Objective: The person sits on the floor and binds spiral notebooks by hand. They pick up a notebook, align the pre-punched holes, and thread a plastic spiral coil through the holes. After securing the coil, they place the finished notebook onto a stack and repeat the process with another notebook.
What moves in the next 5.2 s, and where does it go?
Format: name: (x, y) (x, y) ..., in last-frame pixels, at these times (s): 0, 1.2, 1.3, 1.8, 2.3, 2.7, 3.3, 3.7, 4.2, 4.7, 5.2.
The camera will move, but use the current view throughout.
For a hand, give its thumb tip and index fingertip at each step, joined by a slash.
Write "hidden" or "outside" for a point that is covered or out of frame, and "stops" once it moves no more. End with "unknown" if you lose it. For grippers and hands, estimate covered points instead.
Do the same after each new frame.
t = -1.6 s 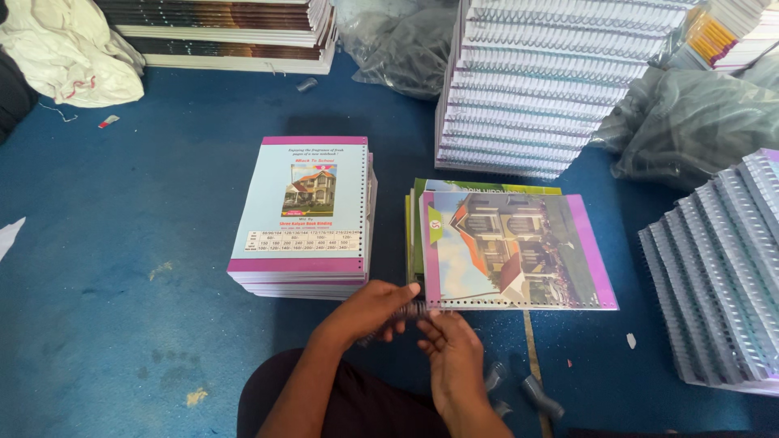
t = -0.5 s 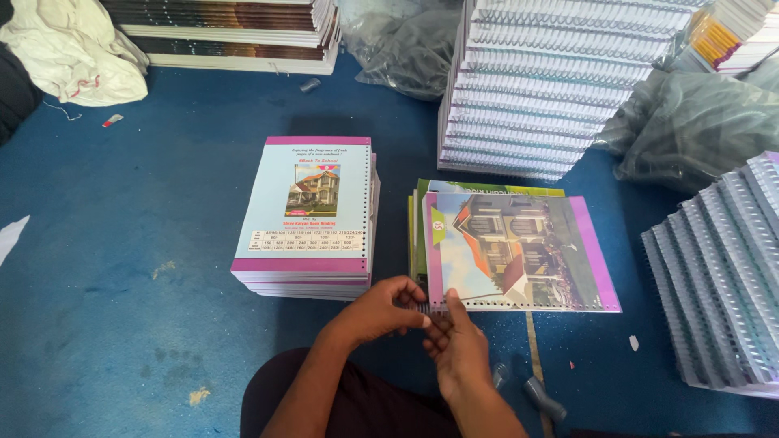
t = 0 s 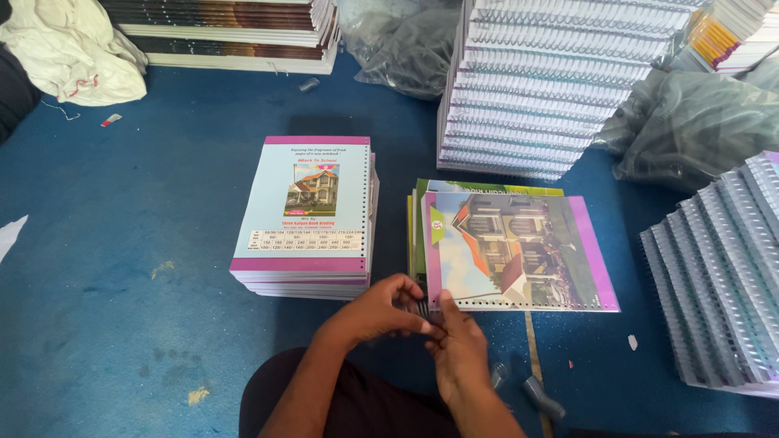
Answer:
left hand: (425, 317)/(419, 302) (427, 312)/(422, 313) (427, 304)/(421, 321) (430, 317)/(422, 315) (429, 318)/(424, 312) (430, 312)/(419, 309) (430, 322)/(420, 315) (429, 329)/(421, 304) stops
right hand: (448, 297)/(441, 305) (466, 298)/(441, 321) (465, 299)/(441, 315) (461, 299)/(442, 309) (457, 298)/(444, 308) (449, 301)/(441, 316) (474, 306)/(443, 310) (469, 304)/(444, 308) (469, 302)/(444, 306) (472, 310)/(454, 310) (468, 316)/(457, 314)

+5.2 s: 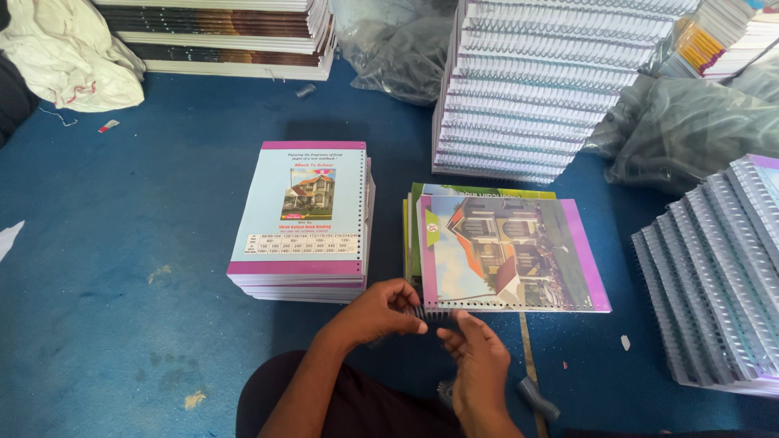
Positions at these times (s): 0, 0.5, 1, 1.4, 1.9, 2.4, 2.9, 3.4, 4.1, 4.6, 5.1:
right hand: (464, 317)/(454, 315) (466, 307)/(461, 316) (461, 304)/(448, 316) (464, 300)/(448, 320) (462, 300)/(453, 309) (457, 305)/(447, 311) (469, 305)/(451, 312) (472, 311)/(462, 314) (469, 298)/(461, 309) (471, 296)/(456, 317) (462, 302)/(456, 310)

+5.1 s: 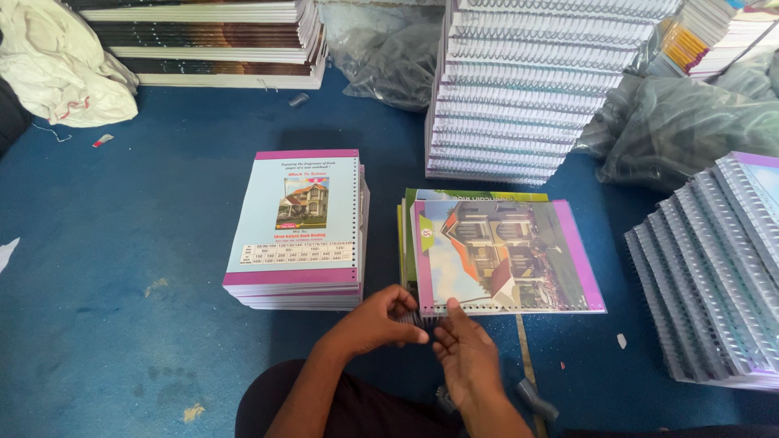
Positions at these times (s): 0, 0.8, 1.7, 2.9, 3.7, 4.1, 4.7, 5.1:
left hand: (422, 326)/(414, 316) (424, 316)/(414, 324) (424, 329)/(415, 318) (419, 312)/(411, 325) (426, 311)/(416, 326) (425, 317)/(417, 328) (426, 337)/(415, 315) (425, 328)/(415, 315)
right hand: (455, 305)/(451, 314) (462, 318)/(450, 315) (473, 319)/(469, 320) (453, 309)/(454, 306) (453, 314)/(450, 309) (462, 314)/(460, 320) (476, 311)/(476, 319) (477, 305)/(468, 313)

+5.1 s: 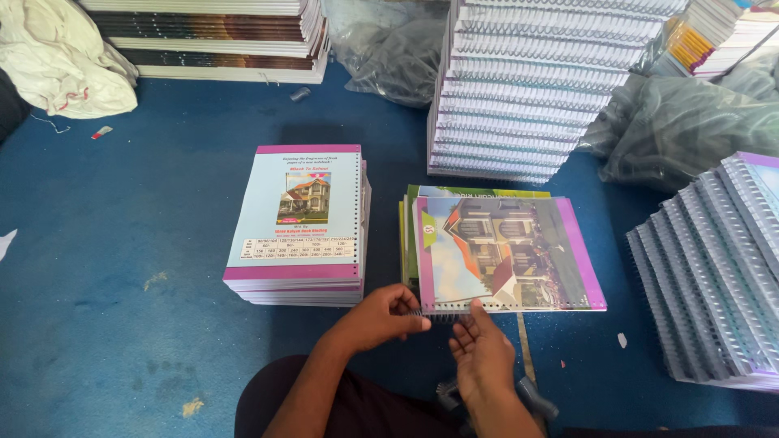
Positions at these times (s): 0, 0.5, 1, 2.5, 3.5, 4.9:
left hand: (426, 326)/(416, 312) (421, 303)/(413, 320) (422, 307)/(413, 327) (425, 311)/(417, 325) (425, 331)/(416, 309) (425, 310)/(416, 323)
right hand: (478, 303)/(469, 310) (481, 301)/(466, 311) (460, 307)/(457, 298) (459, 301)/(454, 312) (488, 303)/(474, 307) (456, 305)/(457, 304)

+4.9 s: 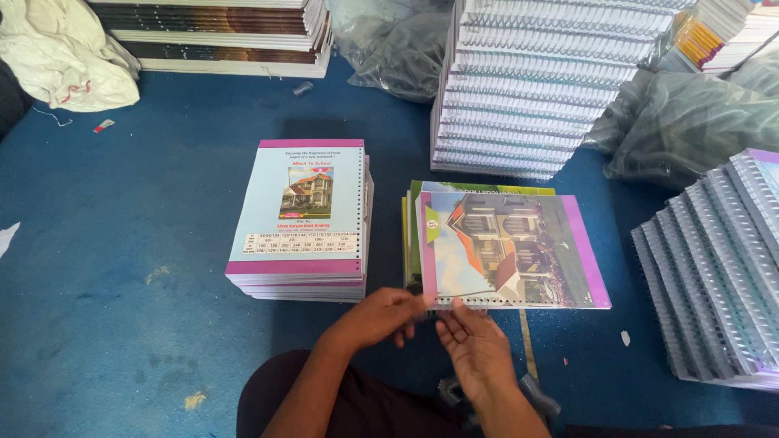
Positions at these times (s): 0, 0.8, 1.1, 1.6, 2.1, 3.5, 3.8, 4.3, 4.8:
left hand: (429, 306)/(419, 320) (430, 307)/(417, 327) (430, 305)/(418, 326) (431, 328)/(419, 307) (425, 299)/(417, 328) (431, 312)/(418, 322) (430, 303)/(415, 323) (432, 330)/(419, 306) (431, 309)/(421, 321)
right hand: (459, 302)/(460, 301) (480, 303)/(472, 307) (498, 318)/(491, 314) (498, 305)/(488, 308) (492, 297)/(472, 298) (466, 300)/(463, 312) (498, 316)/(493, 312) (502, 301)/(497, 303) (505, 295)/(479, 305)

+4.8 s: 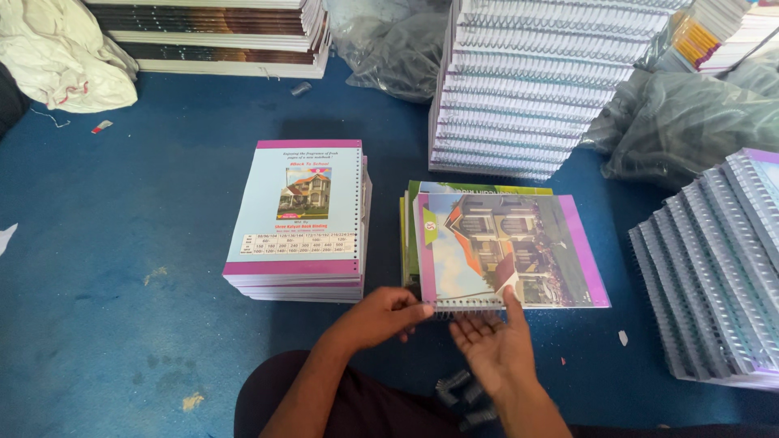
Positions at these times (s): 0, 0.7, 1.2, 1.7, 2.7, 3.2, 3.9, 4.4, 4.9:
right hand: (504, 294)/(478, 304) (459, 300)/(456, 299) (466, 304)/(460, 303) (481, 299)/(466, 306) (507, 306)/(501, 310) (511, 294)/(481, 309) (458, 304)/(454, 299) (471, 305)/(467, 303) (474, 304)/(471, 305)

